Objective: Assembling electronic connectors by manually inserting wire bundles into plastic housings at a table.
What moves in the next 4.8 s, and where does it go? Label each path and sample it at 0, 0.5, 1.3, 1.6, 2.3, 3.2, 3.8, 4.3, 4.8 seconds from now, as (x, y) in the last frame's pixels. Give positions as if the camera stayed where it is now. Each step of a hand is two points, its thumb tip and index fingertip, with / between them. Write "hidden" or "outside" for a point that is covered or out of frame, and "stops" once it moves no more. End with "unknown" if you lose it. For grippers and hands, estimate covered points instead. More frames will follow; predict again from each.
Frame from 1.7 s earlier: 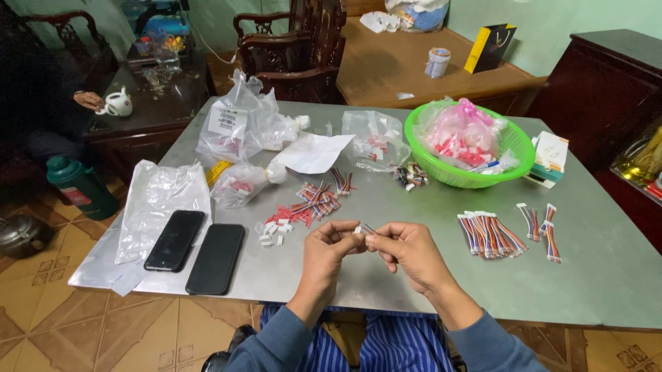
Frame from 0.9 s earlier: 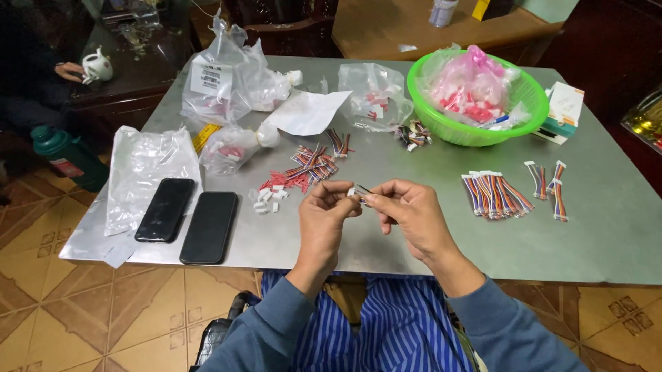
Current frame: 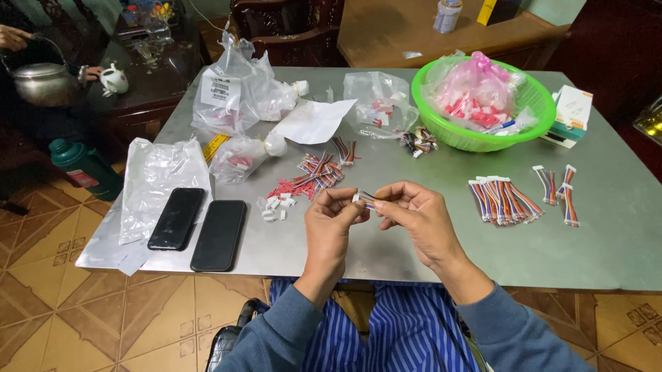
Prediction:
multicolored wire bundle with white connector: (368, 203) (372, 201) (379, 211) (377, 208) (377, 207) (375, 204) stops
right hand: (374, 205)/(376, 196) (370, 207)/(372, 205) (377, 209)/(379, 208) stops

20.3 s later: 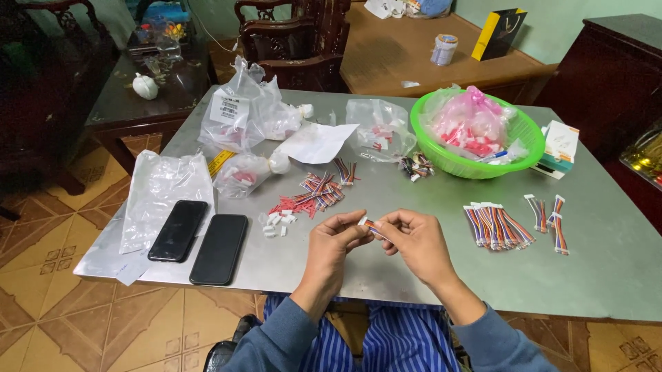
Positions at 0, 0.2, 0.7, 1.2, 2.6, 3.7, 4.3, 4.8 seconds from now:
multicolored wire bundle with white connector: (375, 230) (375, 230) (375, 232) (375, 234) (372, 248) (383, 235) (431, 221) (496, 224)
multicolored wire bundle: hidden hidden hidden hidden hidden hidden (325, 185) (350, 217)
left hand: (368, 229)/(364, 212) (367, 228)/(363, 212) (368, 230)/(364, 212) (367, 228)/(361, 211) (368, 231)/(360, 217) (324, 202)/(329, 189) (320, 194)/(328, 188) (348, 238)/(348, 226)
right hand: (379, 226)/(375, 229) (381, 227)/(374, 228) (379, 231)/(372, 233) (375, 235)/(370, 234) (366, 246)/(364, 245) (381, 234)/(380, 233) (428, 219)/(429, 218) (489, 219)/(498, 217)

